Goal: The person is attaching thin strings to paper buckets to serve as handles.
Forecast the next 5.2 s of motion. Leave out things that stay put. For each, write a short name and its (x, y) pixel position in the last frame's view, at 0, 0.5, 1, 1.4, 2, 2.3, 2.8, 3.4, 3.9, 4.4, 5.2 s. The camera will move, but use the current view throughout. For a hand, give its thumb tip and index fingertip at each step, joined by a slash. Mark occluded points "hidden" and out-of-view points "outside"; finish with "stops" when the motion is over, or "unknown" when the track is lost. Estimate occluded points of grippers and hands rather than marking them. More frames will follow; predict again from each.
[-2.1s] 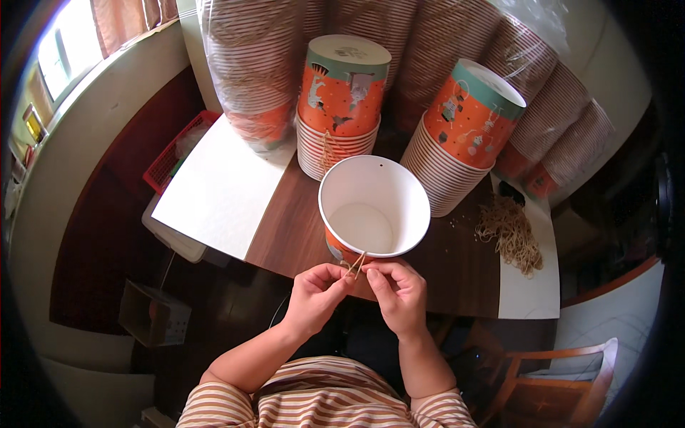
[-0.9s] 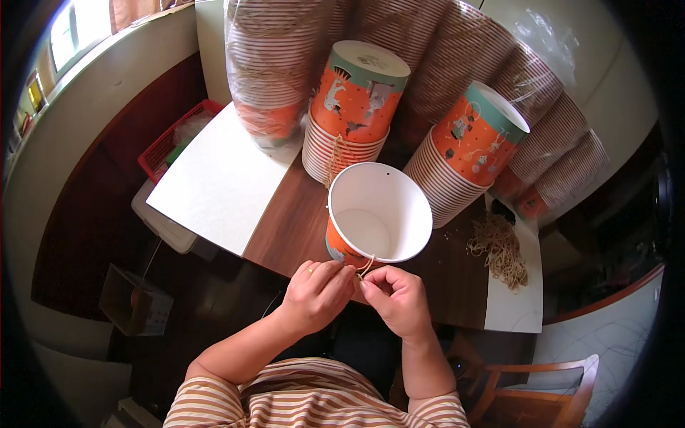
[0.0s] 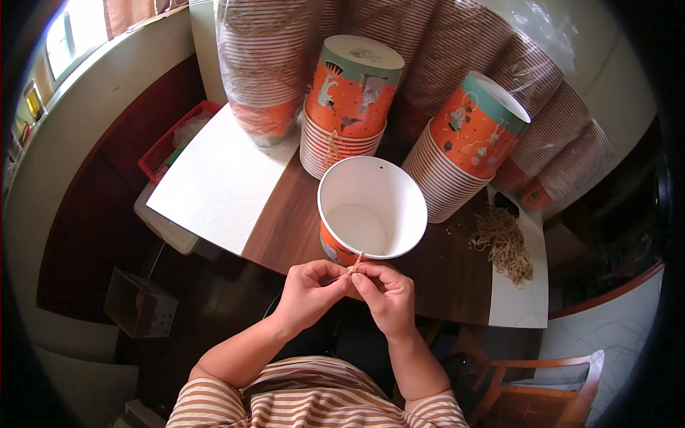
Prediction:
orange paper bucket with white inside: (370, 212) (368, 209) (368, 209) (368, 208) (367, 205) (367, 206) (367, 205) (367, 205) (367, 205) (349, 202) (346, 201)
left hand: (350, 276)/(349, 278) (346, 278)/(345, 270) (346, 278)/(347, 269) (343, 277)/(342, 272) (337, 269)/(337, 267) (337, 268)/(337, 265) (345, 269)/(346, 253) (341, 267)/(341, 264) (338, 268)/(341, 269) (342, 273)/(346, 274) (340, 278)/(341, 284)
right hand: (357, 275)/(353, 269) (364, 270)/(356, 269) (361, 269)/(354, 268) (359, 264)/(349, 259) (362, 261)/(359, 258) (357, 264)/(351, 262) (357, 264)/(355, 262) (360, 260)/(360, 260) (361, 259)/(361, 259) (364, 255)/(365, 254) (351, 266)/(342, 265)

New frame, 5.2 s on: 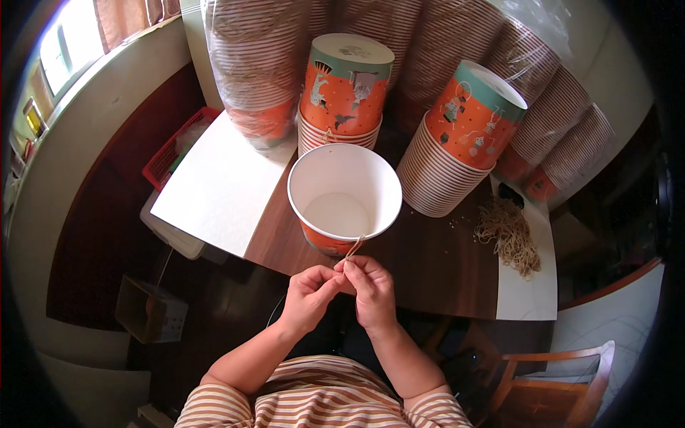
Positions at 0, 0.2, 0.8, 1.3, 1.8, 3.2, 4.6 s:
thin tan string: (349, 255) (349, 258) (348, 276) (348, 285) (350, 288) (384, 287) (364, 287)
left hand: (341, 277)/(342, 282) (340, 279)/(341, 284) (342, 290)/(342, 295) (342, 303)/(341, 307) (344, 305)/(343, 310) (315, 299)/(339, 330) (332, 316)/(339, 327)
right hand: (351, 264)/(343, 263) (348, 269)/(341, 269) (360, 251)/(353, 249) (363, 238)/(353, 241) (360, 237)/(351, 238) (344, 317)/(347, 314) (346, 320)/(347, 315)

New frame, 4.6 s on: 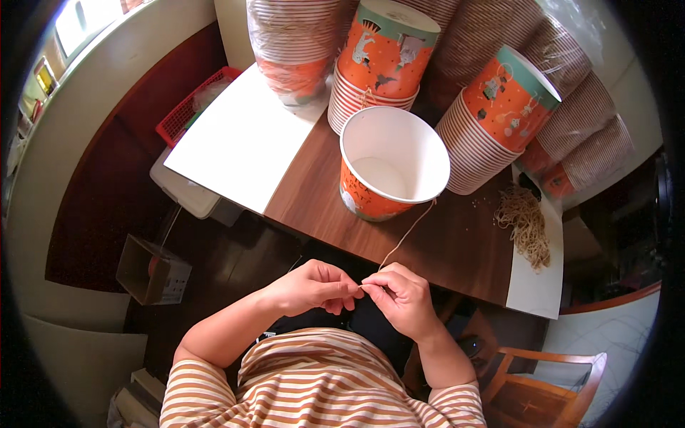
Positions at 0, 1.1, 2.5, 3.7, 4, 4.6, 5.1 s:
orange paper bucket with white inside: (392, 164) (392, 164) (426, 219) (423, 219) (425, 219) (439, 227) (444, 215)
thin tan string: (390, 255) (399, 255) (395, 210) (381, 202) (375, 200) (400, 257) (419, 242)
left hand: (353, 283)/(359, 296) (360, 304)/(364, 301) (362, 212)/(364, 199) (363, 210)/(365, 197) (365, 209)/(366, 199) (355, 263)/(358, 262) (391, 232)/(397, 232)
right hand: (368, 287)/(370, 283) (372, 307)/(377, 299) (399, 210)/(398, 208) (390, 201)/(389, 200) (386, 201)/(384, 198) (414, 290)/(416, 258) (442, 246)/(433, 236)

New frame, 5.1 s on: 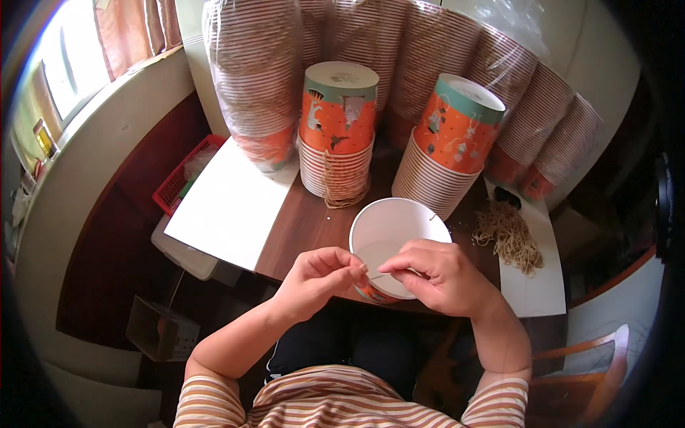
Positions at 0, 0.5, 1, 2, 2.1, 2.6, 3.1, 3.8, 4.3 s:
orange paper bucket with white inside: (399, 249) (398, 251) (399, 252) (348, 234) (342, 233) (335, 233) stops
thin tan string: (379, 276) (375, 272) (357, 273) (345, 250) (334, 243) (332, 245) (336, 245) (326, 244) (324, 244)
left hand: (354, 272)/(361, 271) (354, 278)/(358, 276) (352, 284)/(355, 278) (336, 290)/(335, 286) (334, 290)/(332, 286) (333, 294)/(331, 288) (333, 298)/(333, 289) (325, 294)/(327, 290) (336, 292)/(336, 286)
right hand: (399, 276)/(388, 269) (390, 256)/(391, 246) (374, 284)/(376, 277) (353, 290)/(351, 284) (352, 290)/(347, 284) (355, 288)/(346, 284) (353, 287)/(343, 285) (350, 285)/(342, 279) (348, 287)/(348, 284)

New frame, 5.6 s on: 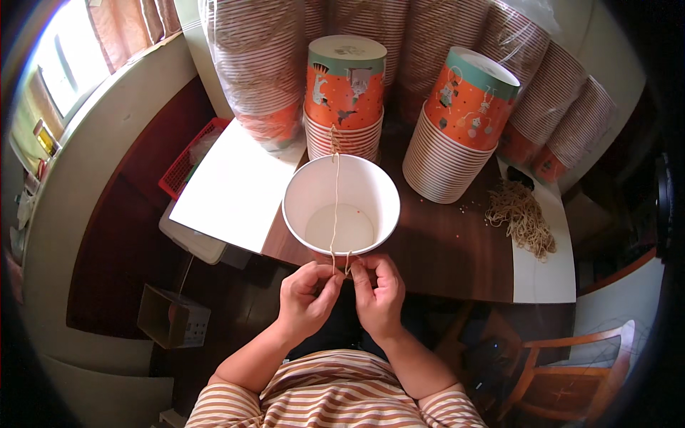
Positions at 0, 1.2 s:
left hand: (336, 276)/(337, 278) (326, 280)/(325, 285)

